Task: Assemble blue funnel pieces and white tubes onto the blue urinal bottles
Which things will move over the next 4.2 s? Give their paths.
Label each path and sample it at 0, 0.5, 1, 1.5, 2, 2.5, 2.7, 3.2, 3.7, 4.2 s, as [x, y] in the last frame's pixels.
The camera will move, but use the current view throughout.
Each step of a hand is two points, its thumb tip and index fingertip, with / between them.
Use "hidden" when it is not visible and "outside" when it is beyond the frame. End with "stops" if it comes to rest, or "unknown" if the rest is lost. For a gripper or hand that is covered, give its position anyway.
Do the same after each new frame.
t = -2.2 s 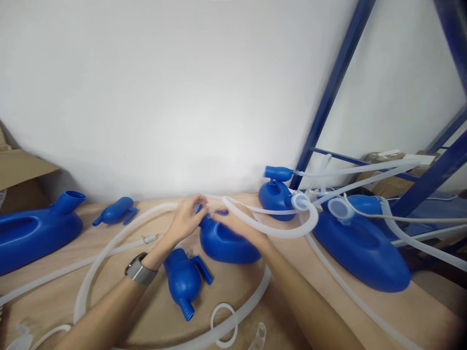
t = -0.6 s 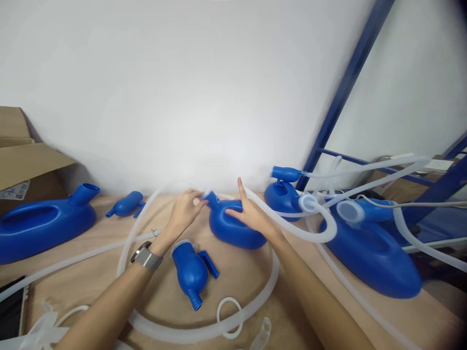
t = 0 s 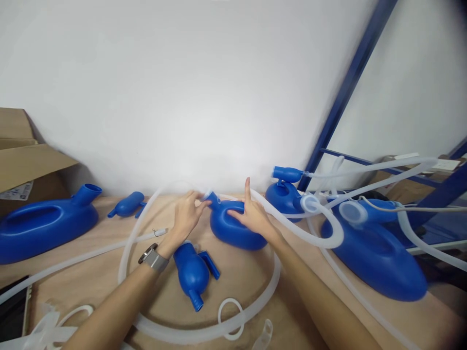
blue urinal bottle: [237, 227] [247, 222] [235, 227] [230, 228] stops
blue funnel piece with white rim: [192, 273] [193, 271] [192, 241] [184, 231] [184, 229] [180, 230] [180, 230] [180, 230] [183, 229] [173, 202]
long white tube: [186, 336] [214, 310] [214, 310] [214, 310] [190, 335] [244, 349] [253, 341] [233, 303] outside [208, 339]
white plastic ring: [231, 319] [231, 319] [231, 319] [231, 319] [231, 319] [225, 294] [222, 283] [217, 265] [210, 268] [210, 268]
left hand: [209, 199]/[206, 198] [175, 276]/[197, 240] [181, 251]/[185, 229] [175, 242]/[176, 223] [176, 238]/[179, 216] outside/[242, 320] [232, 323]/[238, 310] [208, 284]/[223, 261] [177, 250]/[188, 218] [173, 218]/[170, 194]
right hand: [230, 210]/[248, 177] [246, 202]/[261, 175] [231, 209]/[259, 180] [255, 203]/[256, 183] [256, 211]/[253, 203] [264, 200]/[262, 203] [261, 207]/[256, 211] [244, 199]/[241, 188] [247, 189]/[256, 209] [253, 188]/[267, 205]

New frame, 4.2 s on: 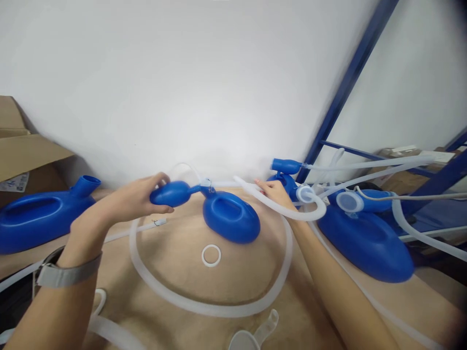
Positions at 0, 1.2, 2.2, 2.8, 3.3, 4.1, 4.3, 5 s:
blue funnel piece with white rim: [174, 193] [180, 186] [197, 180] [197, 181] [200, 191] [206, 183] [202, 181] [214, 190]
long white tube: [215, 310] hidden [160, 310] [158, 282] [160, 281] [163, 280] [152, 283] [203, 288]
left hand: [175, 209]/[170, 186] [183, 197]/[185, 173] [194, 190]/[202, 169] [193, 189]/[207, 173] [207, 202]/[202, 174] [202, 197]/[196, 163] [201, 192]/[196, 173] [204, 200]/[207, 186]

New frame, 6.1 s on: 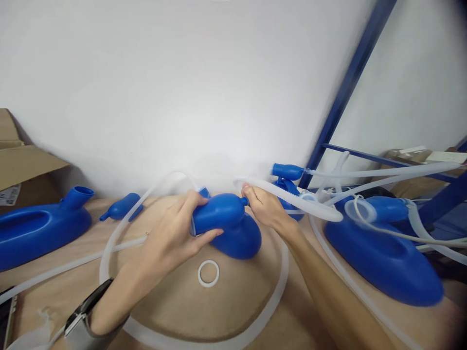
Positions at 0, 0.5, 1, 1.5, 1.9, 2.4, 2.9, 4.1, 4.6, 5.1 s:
blue funnel piece with white rim: [218, 214] [219, 212] [219, 216] [182, 190] [184, 191] [194, 196] [199, 197] [204, 202] [201, 198] [213, 205]
long white tube: [212, 346] [200, 343] [242, 332] [289, 320] [289, 320] [313, 324] [318, 316] [295, 319] [298, 316] [294, 319]
left hand: [219, 226]/[207, 208] [199, 215]/[209, 212] [200, 217]/[211, 221] [186, 199]/[178, 179] [187, 200]/[179, 181] [186, 204]/[195, 178] [187, 204]/[197, 181] [192, 208]/[202, 187] [190, 203]/[201, 184] [190, 212]/[212, 207]
right hand: [242, 183]/[240, 199] [234, 192]/[233, 206] unknown

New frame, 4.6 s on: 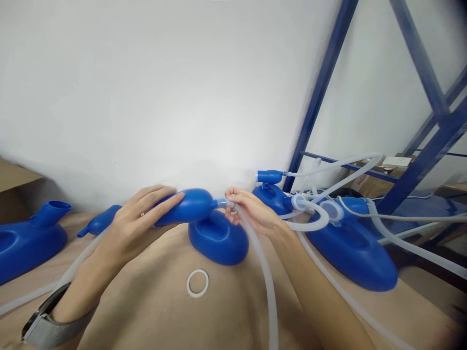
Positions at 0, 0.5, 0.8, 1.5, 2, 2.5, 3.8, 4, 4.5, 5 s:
blue funnel piece with white rim: [188, 207] [200, 213] [203, 219] [197, 236] [204, 232] [193, 212] [178, 210] [180, 210] [182, 214] [180, 218]
long white tube: [272, 306] [269, 310] [274, 309] [278, 312] [272, 303] [273, 299] [283, 298] [286, 298] [285, 298] [293, 302]
left hand: [177, 213]/[187, 193] [178, 221]/[198, 215] [188, 229]/[199, 213] [204, 230]/[194, 233] [201, 243]/[198, 213] [172, 221]/[189, 205] [176, 220]/[180, 189] [179, 223]/[181, 191] [182, 231]/[180, 199] [182, 238]/[177, 201]
right hand: [225, 196]/[229, 199] [225, 189]/[235, 216] [231, 194]/[243, 216] [228, 202]/[234, 223] [228, 196]/[239, 218] [228, 188]/[229, 214] [221, 213]/[219, 196] [221, 216]/[219, 199] [221, 217]/[220, 206] [225, 210]/[215, 205]

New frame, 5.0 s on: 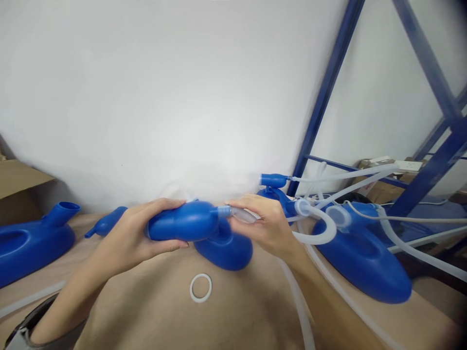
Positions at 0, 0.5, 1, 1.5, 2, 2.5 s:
blue funnel piece with white rim: [185, 222] [179, 215] [186, 215] [186, 215] [184, 214] [144, 183]
long white tube: [301, 311] [296, 310] [303, 311] [296, 313] [294, 313] [258, 291]
left hand: [187, 242]/[182, 204] [183, 233]/[178, 198] [188, 233]/[182, 199] [189, 232]/[184, 199] [189, 229]/[183, 197] [156, 189]/[135, 168]
right hand: [230, 215]/[221, 209] [224, 211]/[215, 205] [223, 210]/[217, 203] [221, 210]/[213, 204] [216, 211]/[213, 202] [224, 210]/[224, 178]

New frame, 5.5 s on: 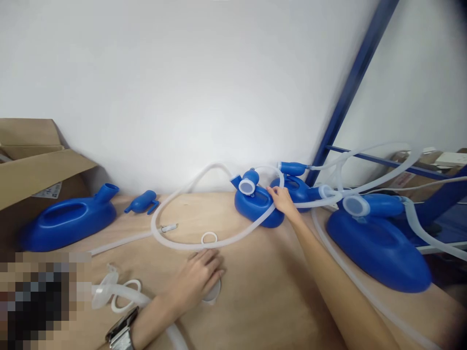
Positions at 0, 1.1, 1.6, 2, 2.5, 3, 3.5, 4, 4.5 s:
blue urinal bottle: [258, 206] [267, 200] [266, 202] [262, 209] stops
long white tube: [201, 246] [216, 246] stops
white plastic ring: [209, 239] [209, 239] [209, 239] [209, 239] [183, 282] [186, 260] [227, 194] [228, 196] [228, 200]
blue funnel piece with handle: [142, 203] [142, 203] [147, 202] [142, 193] [180, 207] [174, 208] [205, 204] [206, 208] [210, 210]
translucent lid with strap: [211, 291] [209, 279] stops
left hand: [220, 269]/[223, 262] [196, 249]/[193, 260] [154, 201]/[142, 203] [149, 195]/[130, 189] [179, 214]/[167, 204] [166, 209]/[163, 206] [197, 215]/[192, 193] [198, 225]/[199, 193] [196, 223]/[205, 195]
right hand: [267, 185]/[268, 192] [258, 195]/[256, 186] [261, 195]/[256, 190] [245, 205]/[244, 205] [195, 273]/[188, 272] [194, 255]/[193, 255] [229, 200]/[225, 187] [228, 205]/[220, 184] [228, 208]/[220, 185]

